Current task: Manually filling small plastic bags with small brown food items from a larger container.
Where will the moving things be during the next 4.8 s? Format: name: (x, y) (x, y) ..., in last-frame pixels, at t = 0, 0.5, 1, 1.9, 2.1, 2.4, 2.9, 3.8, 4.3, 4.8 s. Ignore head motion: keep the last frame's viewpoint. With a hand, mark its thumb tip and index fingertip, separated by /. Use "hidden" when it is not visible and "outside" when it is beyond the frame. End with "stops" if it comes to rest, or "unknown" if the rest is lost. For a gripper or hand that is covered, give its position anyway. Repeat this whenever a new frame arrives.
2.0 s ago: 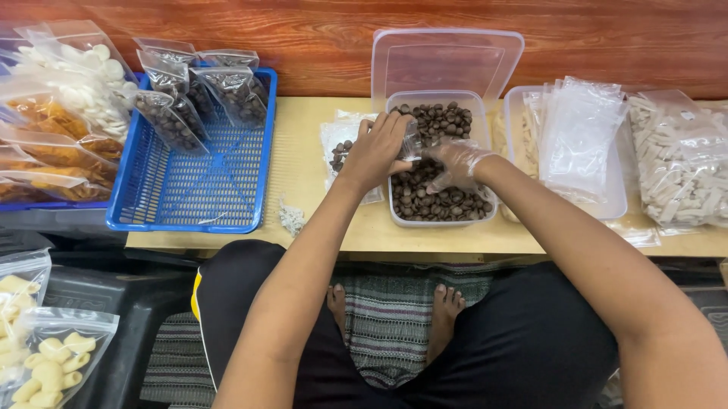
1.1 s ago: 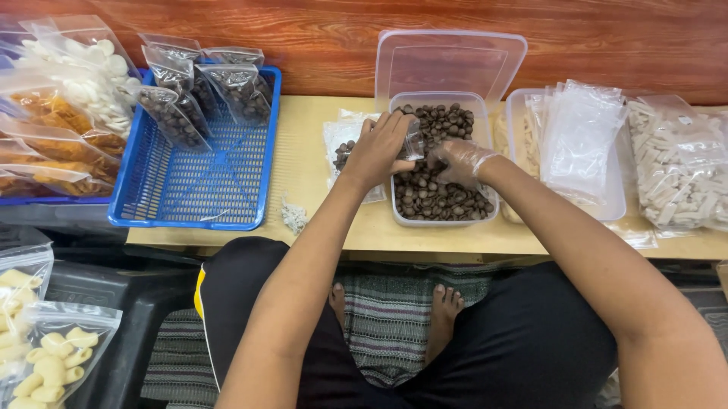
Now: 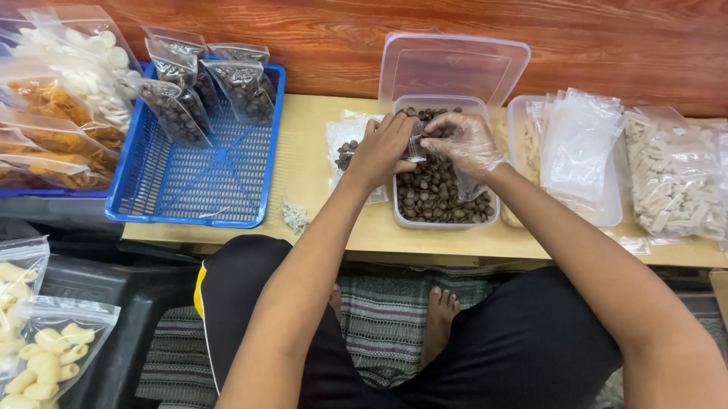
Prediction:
small clear zip bag of brown pieces: (384, 148) (382, 145) (383, 145) (384, 146) (382, 145) (381, 145) (379, 144) (399, 128) (389, 133) (387, 137)
left hand: (413, 167)/(415, 121) (415, 164)/(414, 120) (412, 164)/(413, 119) (414, 165)/(417, 119) (412, 165)/(415, 118) (409, 162)/(412, 120) (410, 160)/(409, 108) (396, 150)/(408, 99) (410, 149)/(412, 96) (408, 154)/(422, 104)
right hand: (423, 144)/(426, 125) (418, 147)/(419, 130) (431, 141)/(429, 126) (420, 152)/(417, 141) (432, 138)/(424, 129) (430, 186)/(429, 163) (432, 141)/(430, 138) (430, 118)/(430, 115) (428, 121)/(433, 110) (425, 148)/(416, 133)

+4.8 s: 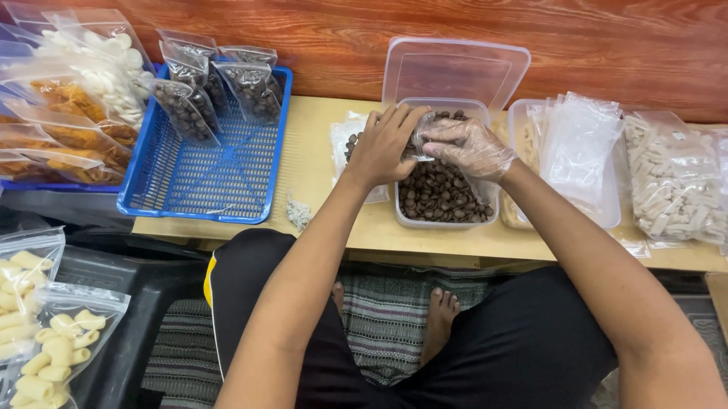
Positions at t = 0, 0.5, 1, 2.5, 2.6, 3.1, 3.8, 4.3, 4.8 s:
right hand: (429, 151)/(420, 136) (412, 158)/(410, 149) (425, 142)/(425, 130) (422, 148)/(418, 133) (422, 151)/(420, 139) (432, 143)/(442, 136) (416, 159)/(418, 150) (443, 146)/(441, 143) (421, 156)/(421, 141)

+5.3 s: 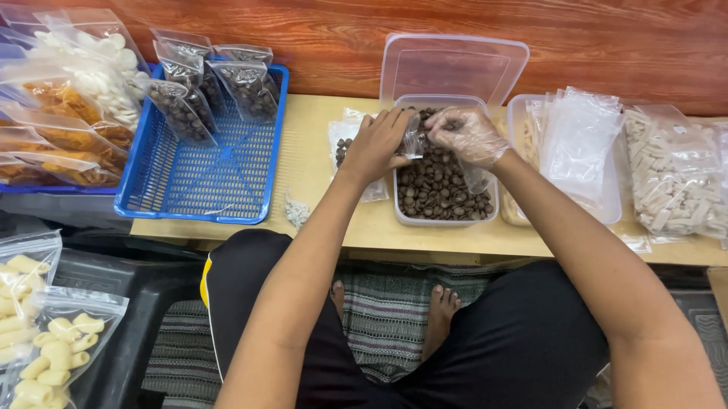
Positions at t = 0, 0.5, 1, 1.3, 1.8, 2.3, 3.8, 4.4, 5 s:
right hand: (431, 139)/(431, 137) (443, 186)/(449, 169) (454, 172)/(450, 166) (449, 160)/(445, 151) (433, 138)/(437, 120) (415, 146)/(417, 137) (428, 168)/(416, 146) (437, 166)/(430, 156) (422, 168)/(424, 154)

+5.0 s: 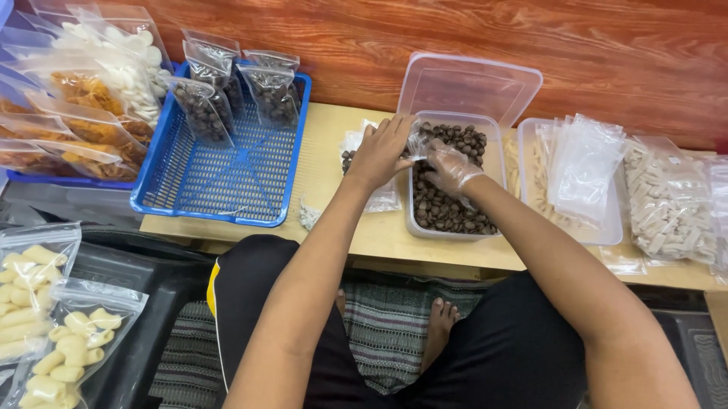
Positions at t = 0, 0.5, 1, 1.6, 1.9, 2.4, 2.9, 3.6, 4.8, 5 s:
left hand: (411, 163)/(413, 116) (413, 164)/(414, 116) (414, 161)/(415, 115) (419, 164)/(418, 114) (419, 162)/(416, 116) (417, 165)/(416, 119) (414, 167)/(417, 119) (416, 169)/(417, 121) (426, 162)/(413, 118) (430, 156)/(411, 113)
right hand: (426, 176)/(428, 164) (438, 174)/(429, 165) (451, 130)/(451, 105) (425, 134)/(421, 115) (448, 121)/(444, 105) (434, 171)/(424, 153) (432, 169)/(430, 159) (447, 151)/(442, 140) (420, 151)/(421, 141) (426, 144)/(428, 134)

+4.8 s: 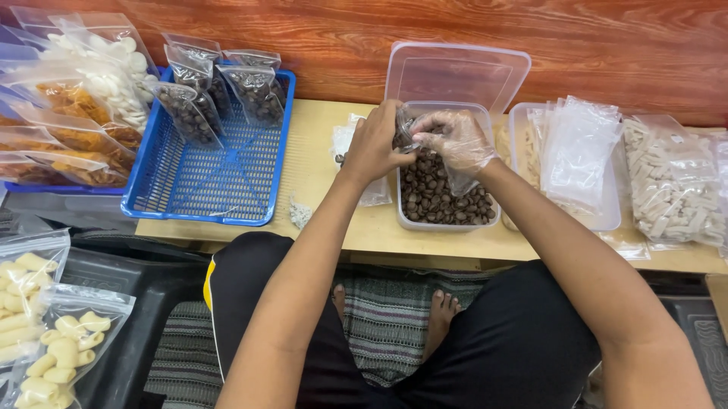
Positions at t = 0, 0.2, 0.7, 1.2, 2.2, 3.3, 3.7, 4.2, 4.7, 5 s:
small clear zip bag of brown pieces: (384, 141) (388, 148) (389, 158) (383, 160) (387, 163) (389, 161) (388, 161) (397, 162) stops
left hand: (421, 155)/(405, 111) (422, 148)/(401, 106) (418, 151)/(415, 141) (415, 151)/(414, 144) (420, 144)/(412, 149) (418, 144)/(416, 136) (420, 156)/(418, 138) (421, 169)/(421, 144) (423, 179)/(425, 155) (424, 173)/(424, 150)
right hand: (413, 144)/(413, 134) (419, 137)/(419, 126) (412, 138)/(409, 124) (407, 151)/(401, 139) (405, 147)/(404, 131) (430, 169)/(422, 156) (430, 166)/(430, 161) (426, 135)/(429, 116) (423, 150)/(423, 137) (435, 117)/(433, 110)

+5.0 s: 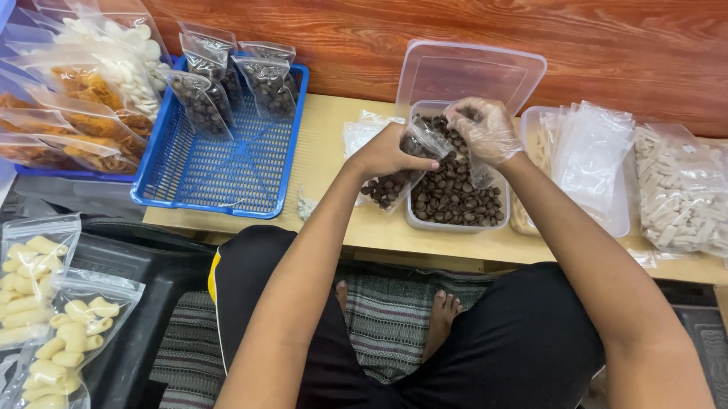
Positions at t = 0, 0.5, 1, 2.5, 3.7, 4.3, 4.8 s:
left hand: (433, 174)/(434, 151) (430, 167)/(429, 146) (431, 165)/(429, 145) (427, 161)/(423, 140) (430, 174)/(430, 149) (429, 178)/(427, 157) (433, 173)/(427, 155)
right hand: (445, 120)/(443, 113) (438, 179)/(444, 161) (432, 173)/(438, 168) (423, 180)/(432, 174) (432, 138)/(432, 129) (436, 141)/(425, 134) (424, 149)/(419, 135)

